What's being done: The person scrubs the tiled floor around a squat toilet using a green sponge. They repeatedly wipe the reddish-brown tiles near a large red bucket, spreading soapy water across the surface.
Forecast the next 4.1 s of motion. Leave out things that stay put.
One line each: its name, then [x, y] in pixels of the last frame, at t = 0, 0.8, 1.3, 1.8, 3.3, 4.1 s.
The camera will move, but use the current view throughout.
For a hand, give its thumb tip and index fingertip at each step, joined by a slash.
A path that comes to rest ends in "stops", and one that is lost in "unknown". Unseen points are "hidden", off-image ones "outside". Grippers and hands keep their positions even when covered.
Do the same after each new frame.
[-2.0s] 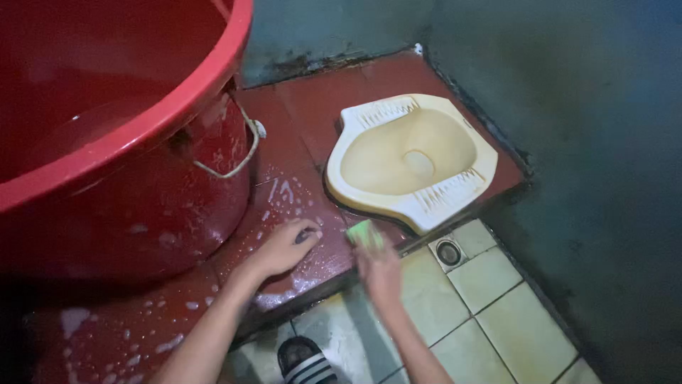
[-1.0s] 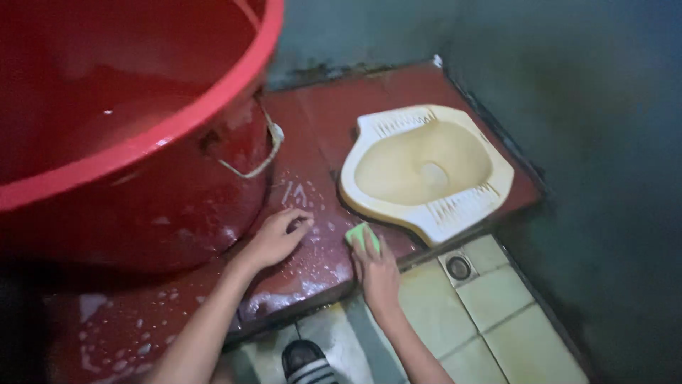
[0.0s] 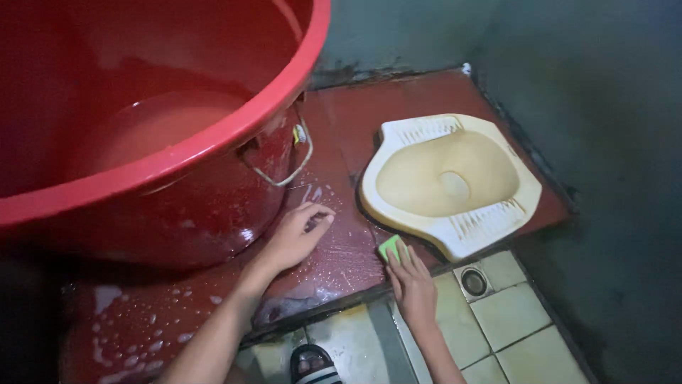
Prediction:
green scrubbing sponge: [393, 251] [316, 254] [332, 258] [338, 256] [403, 252] [351, 231]
left hand: [330, 219]/[335, 214] [327, 218]/[331, 218] [338, 225]/[341, 225] [337, 228]/[341, 224] [340, 236]/[343, 230] [355, 225]/[358, 220]
right hand: [386, 268]/[384, 250] [301, 272]/[297, 261] [326, 279]/[319, 260] [335, 278]/[327, 263] [391, 265]/[394, 252] [337, 247]/[334, 234]

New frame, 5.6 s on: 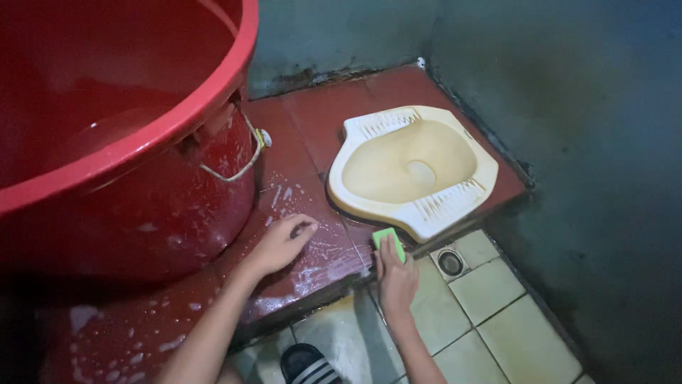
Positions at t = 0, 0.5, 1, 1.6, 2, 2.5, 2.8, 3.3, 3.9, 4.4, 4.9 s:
green scrubbing sponge: [389, 244] [383, 241] [399, 247] [361, 250] [337, 223] [368, 237] [326, 222] [351, 226] [393, 240] [318, 234] [309, 267]
left hand: [314, 227]/[318, 228] [319, 227]/[322, 229] [324, 230]/[327, 231] [322, 228]/[325, 229] [318, 226]/[322, 223] [320, 228]/[323, 226] [316, 226]/[321, 222] [313, 228]/[316, 225] [311, 227]/[316, 223] [296, 222]/[300, 219] [313, 224]/[313, 227]
right hand: [378, 253]/[382, 238] [379, 256]/[385, 240] [384, 265]/[393, 237] [351, 268]/[353, 242] [334, 242]/[327, 220] [357, 257]/[352, 232] [309, 244]/[306, 227] [330, 240]/[332, 222] [371, 257]/[375, 234] [295, 255]/[296, 232] [286, 299]/[284, 273]

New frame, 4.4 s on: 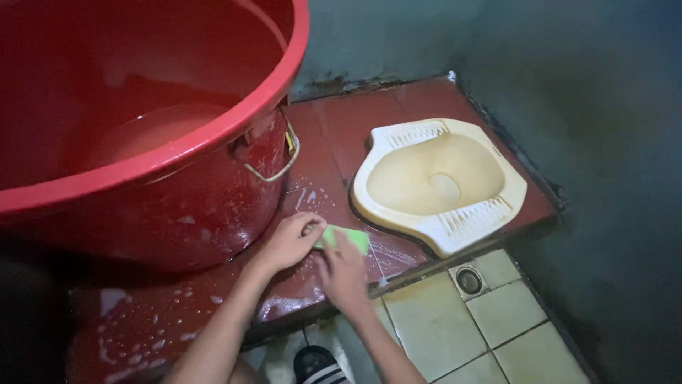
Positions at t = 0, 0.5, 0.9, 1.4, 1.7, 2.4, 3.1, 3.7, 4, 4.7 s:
green scrubbing sponge: [342, 240] [331, 271] [400, 254] [389, 256] [343, 279] [316, 268] [339, 251] [335, 236] [401, 256] [329, 207]
left hand: [323, 226]/[326, 223] [339, 229]/[339, 232] [328, 230]/[328, 234] [340, 233]/[341, 231] [341, 234]/[343, 232] [326, 215]/[327, 217] [309, 218]/[312, 213] [318, 219]/[323, 215] [327, 219]/[330, 220] [310, 213]/[312, 214]
right hand: [318, 258]/[320, 236] [306, 301]/[307, 275] [369, 273]/[381, 250] [362, 277]/[370, 255] [313, 307]/[324, 291] [304, 292]/[293, 272] [324, 271]/[313, 250] [317, 253]/[312, 237] [379, 265]/[380, 243] [312, 221]/[308, 202]

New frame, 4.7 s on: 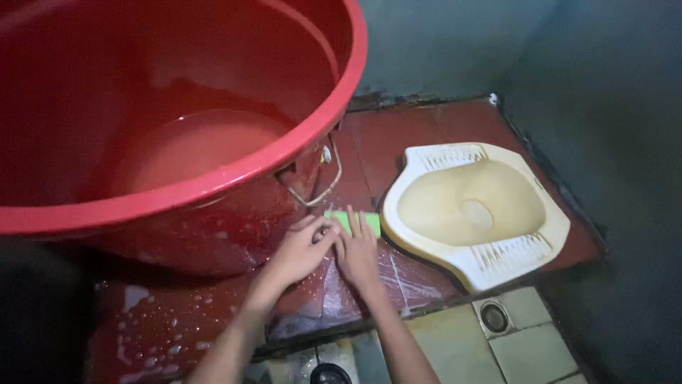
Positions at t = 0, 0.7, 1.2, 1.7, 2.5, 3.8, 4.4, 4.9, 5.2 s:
green scrubbing sponge: [353, 224] [352, 260] [332, 276] [305, 279] [337, 235] [351, 218] [398, 294] [483, 274] [508, 252]
left hand: [336, 230]/[337, 232] [347, 236]/[348, 235] [330, 229]/[332, 233] [326, 237]/[330, 232] [333, 242]/[335, 240] [344, 249]/[344, 248] [377, 261]/[374, 262] [396, 269]/[398, 265] [405, 273]/[408, 270]
right hand: [335, 237]/[332, 217] [326, 271]/[327, 261] [316, 296]/[309, 274] [285, 304]/[289, 296] [314, 255]/[311, 249] [337, 230]/[335, 207] [389, 313]/[395, 286] [470, 291]/[479, 267] [496, 266]/[504, 260]

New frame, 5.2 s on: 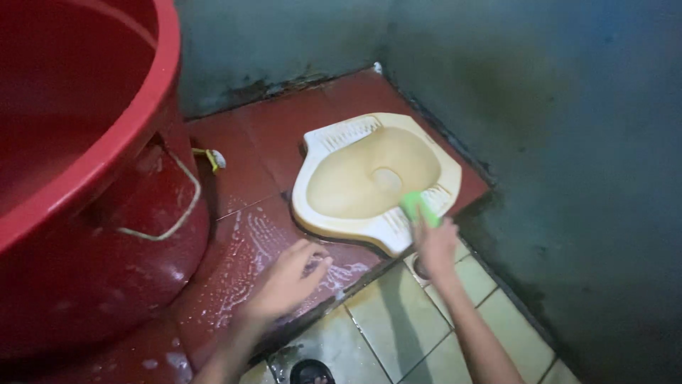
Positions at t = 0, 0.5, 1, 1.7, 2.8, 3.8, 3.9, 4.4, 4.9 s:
green scrubbing sponge: [420, 210] [419, 210] [414, 216] [391, 225] [420, 210] [413, 211] [393, 222] [389, 225] [387, 236]
left hand: [326, 264]/[329, 259] [334, 259]/[335, 254] [341, 257]/[345, 250] [354, 241]/[355, 238] [346, 248]/[349, 244] [347, 240]/[350, 239] [346, 238]/[349, 236] [342, 237]/[341, 226] [346, 239]/[348, 232]
right hand: [413, 225]/[419, 218] [414, 223]/[418, 206] [406, 232]/[411, 214] [387, 242]/[389, 219] [412, 223]/[420, 203] [404, 224]/[414, 204] [386, 237]/[390, 215] [384, 240]/[387, 218] [382, 255]/[384, 229]

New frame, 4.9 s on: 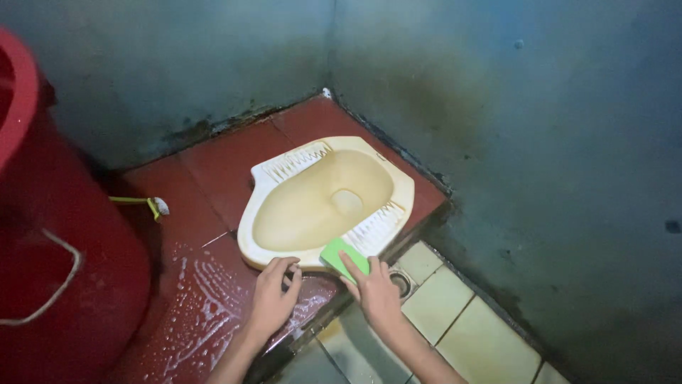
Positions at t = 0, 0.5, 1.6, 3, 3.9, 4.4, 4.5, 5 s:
green scrubbing sponge: [345, 259] [347, 253] [404, 204] [384, 226] [379, 238] [337, 235] [340, 236] [302, 310]
left hand: [297, 270]/[300, 262] [301, 271]/[303, 264] [317, 273]/[320, 266] [290, 276]/[292, 269] [296, 273]/[297, 269] [262, 268]/[265, 268] [260, 267]/[264, 269] [250, 270]/[255, 270]
right hand: [343, 280]/[341, 253] [343, 270]/[346, 244] [395, 214]/[405, 196] [375, 241]/[385, 222] [373, 255]/[379, 235] [333, 255]/[335, 234] [333, 253]/[339, 232] [297, 334]/[299, 305]

